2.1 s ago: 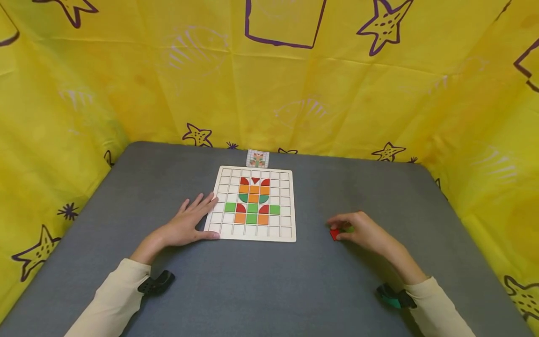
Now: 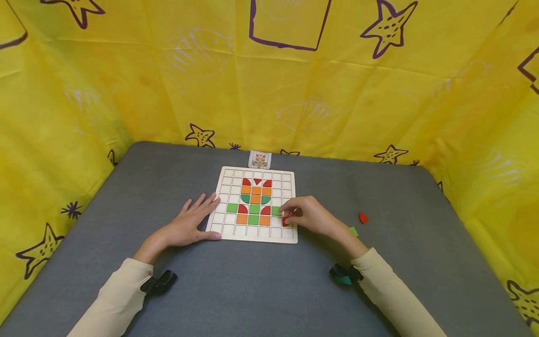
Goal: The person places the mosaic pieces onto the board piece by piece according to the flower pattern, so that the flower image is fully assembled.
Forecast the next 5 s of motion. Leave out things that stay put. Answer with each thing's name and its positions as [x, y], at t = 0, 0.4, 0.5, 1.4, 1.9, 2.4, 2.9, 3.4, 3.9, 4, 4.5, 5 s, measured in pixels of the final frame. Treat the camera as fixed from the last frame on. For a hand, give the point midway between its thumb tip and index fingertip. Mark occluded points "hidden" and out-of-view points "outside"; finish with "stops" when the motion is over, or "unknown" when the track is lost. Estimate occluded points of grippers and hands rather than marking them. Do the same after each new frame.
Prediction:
red quarter-circle tile: [286, 222] [281, 222] [279, 221] stops
red quarter-circle tile: [363, 217] [363, 217] [363, 217] [363, 217] [363, 217] [363, 217] [364, 217] [366, 217] [367, 217] [367, 217] [365, 219] [353, 212]
right hand: [279, 220] [276, 220] [272, 220] [268, 218] [283, 214] [308, 211] [339, 210] [356, 213] [365, 215] [364, 215] [361, 214] [351, 209]

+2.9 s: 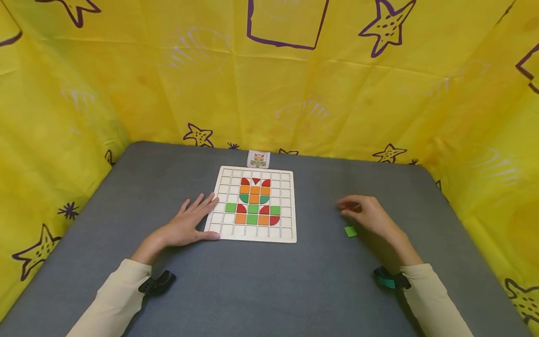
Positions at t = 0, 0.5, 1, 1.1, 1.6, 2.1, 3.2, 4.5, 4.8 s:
red quarter-circle tile: [363, 216] [365, 216] [366, 216] [366, 216] [364, 218] [352, 211] [316, 205] [273, 205] [257, 206]
right hand: [338, 210] [355, 212] [364, 214] [363, 215] [360, 213] [349, 208] [313, 203] [268, 204] [252, 205]

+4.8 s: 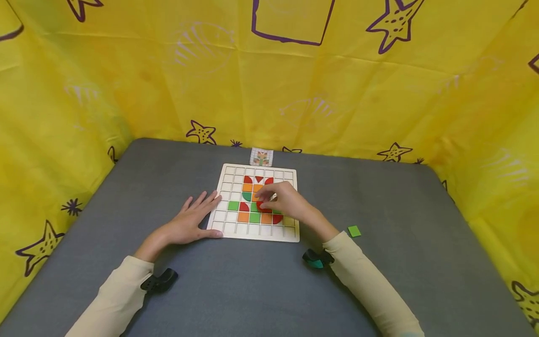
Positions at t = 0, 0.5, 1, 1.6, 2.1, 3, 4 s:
red quarter-circle tile: [260, 205] [239, 210] [232, 214] stops
right hand: [254, 204] [230, 209] [224, 213] [224, 214] [228, 211] [277, 204] [339, 220]

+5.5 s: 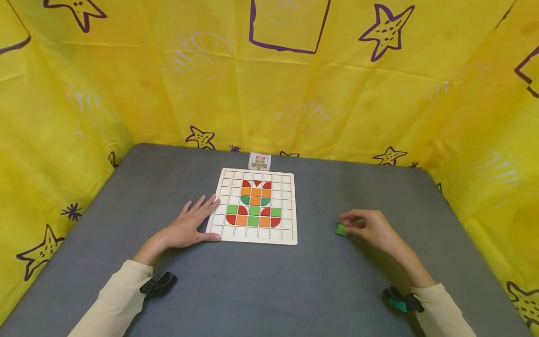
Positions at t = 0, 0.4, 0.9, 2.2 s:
green square tile: [342, 229] [327, 227] [310, 225] [262, 225]
right hand: [340, 227] [324, 224] [307, 223] [257, 224]

